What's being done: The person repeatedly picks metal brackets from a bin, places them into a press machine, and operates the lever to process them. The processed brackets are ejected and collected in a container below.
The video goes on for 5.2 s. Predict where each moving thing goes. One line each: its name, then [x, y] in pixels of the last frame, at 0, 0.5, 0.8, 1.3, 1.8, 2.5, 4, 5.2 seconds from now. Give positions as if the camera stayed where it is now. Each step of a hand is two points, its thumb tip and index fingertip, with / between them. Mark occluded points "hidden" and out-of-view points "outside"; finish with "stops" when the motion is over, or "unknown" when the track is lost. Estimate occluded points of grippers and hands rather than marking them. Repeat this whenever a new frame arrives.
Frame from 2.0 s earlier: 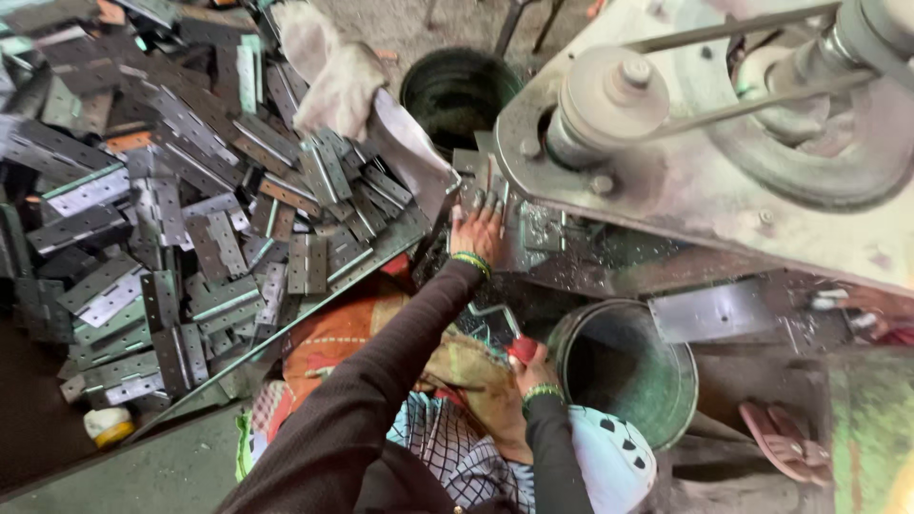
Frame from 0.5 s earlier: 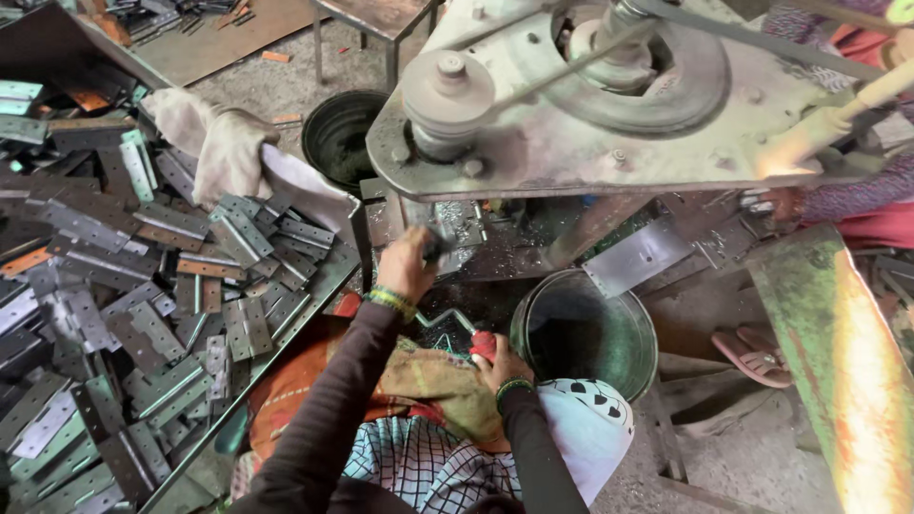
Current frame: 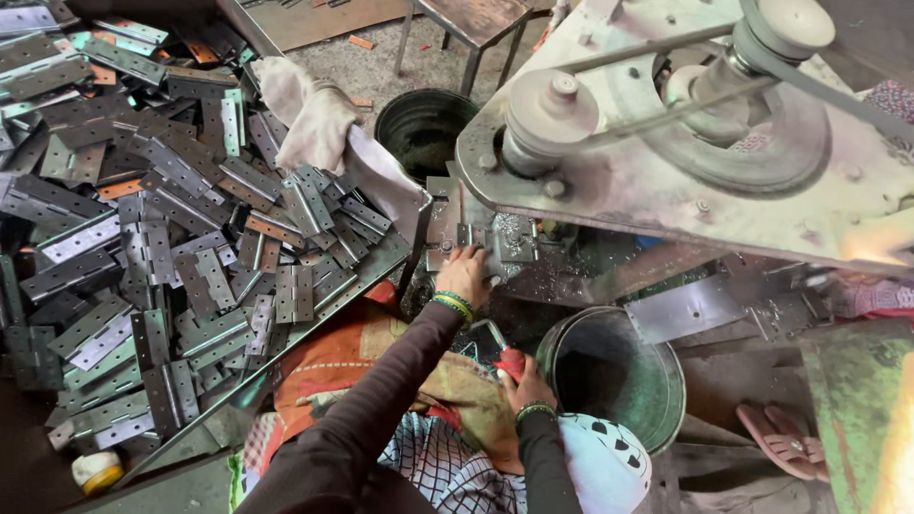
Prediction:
red-handled metal lever: [510, 361] [520, 352] [512, 365] [511, 365] [515, 363] [514, 363] [524, 349] [515, 362]
steel hinge bracket: [470, 238] [477, 247] [476, 246] [476, 243] [477, 238] [478, 233] [475, 217] [316, 270]
left hand: [487, 285]/[482, 253] [494, 293]/[474, 249] [491, 297]/[473, 250] [486, 293]/[473, 253] [475, 273]/[474, 253] [471, 266]/[475, 248] [475, 249]/[475, 231] [346, 294]/[328, 266]
right hand: [499, 372]/[525, 354] [512, 368]/[538, 354] [508, 378]/[531, 358] [512, 386]/[532, 362] [506, 376]/[534, 363] [506, 372]/[532, 358] [516, 368]/[541, 355] [504, 373]/[529, 356]

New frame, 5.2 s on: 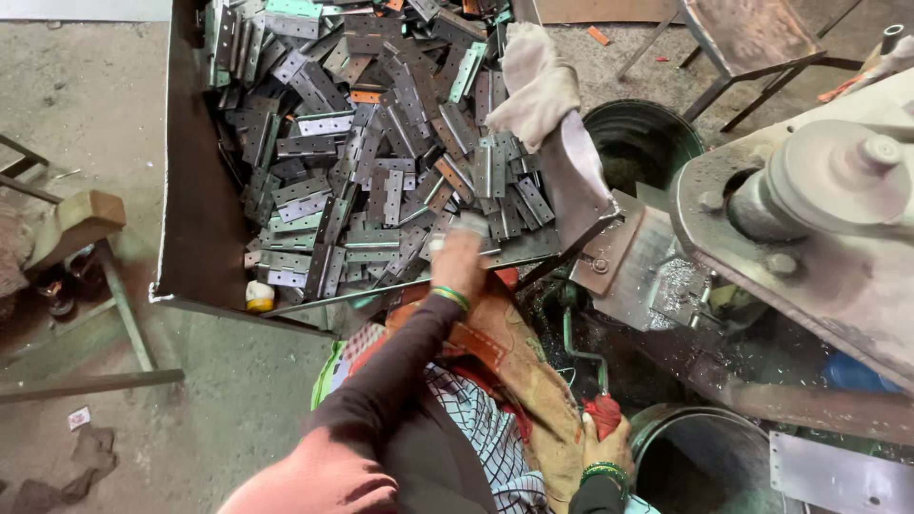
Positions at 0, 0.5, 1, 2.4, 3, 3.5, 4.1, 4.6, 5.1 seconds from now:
red-handled metal lever: [603, 411] [603, 411] [602, 412] [599, 411] [599, 412] [622, 407] [629, 401] [617, 410] [602, 412]
steel hinge bracket: [470, 228] [498, 187] stops
steel hinge bracket: [434, 193] [434, 193] [438, 209] [482, 224] [631, 289] [633, 275] [633, 274] [634, 271] [640, 265]
left hand: [482, 262]/[479, 230] [460, 243]/[448, 202] [472, 246]/[479, 210] [475, 237]/[492, 228] [589, 319]/[609, 314] [620, 307]/[627, 277] [617, 308]/[625, 282] [616, 302]/[627, 279] [620, 288]/[633, 272]
right hand: [586, 415]/[620, 414] [585, 417]/[621, 416] [584, 416]/[619, 415] [582, 416]/[618, 416] [584, 418]/[617, 418] [605, 419]/[642, 421] [611, 411]/[647, 418] [602, 413]/[638, 414] [591, 410]/[624, 411]

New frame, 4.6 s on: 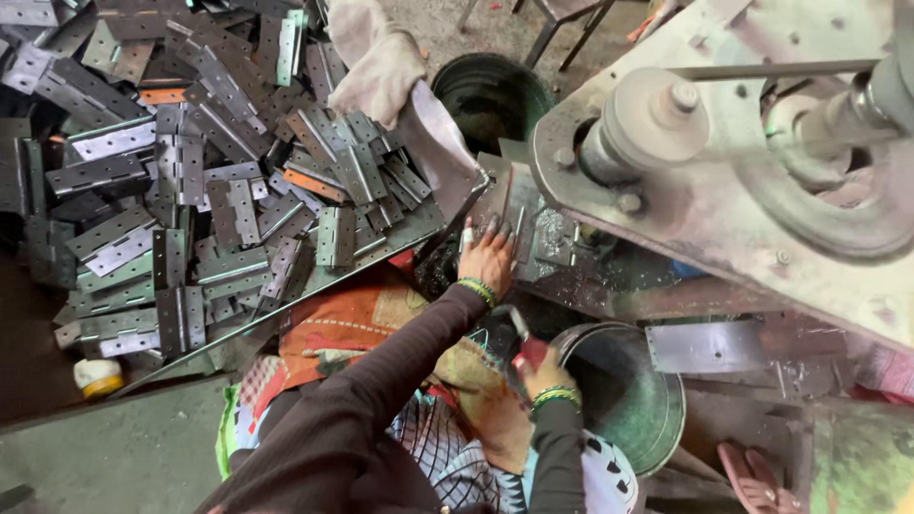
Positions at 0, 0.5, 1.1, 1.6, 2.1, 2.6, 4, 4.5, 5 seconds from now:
steel hinge bracket: [514, 228] [518, 222] [518, 209] [513, 189] [519, 217] [520, 226] [516, 248] [526, 257] [513, 235]
left hand: [506, 258]/[511, 235] [506, 245]/[515, 226] [508, 226]/[517, 206] [515, 214]/[525, 189] [516, 283]/[510, 231] [519, 283]/[510, 231] [517, 273]/[512, 236] [529, 290]/[523, 248] [516, 264]/[511, 235]

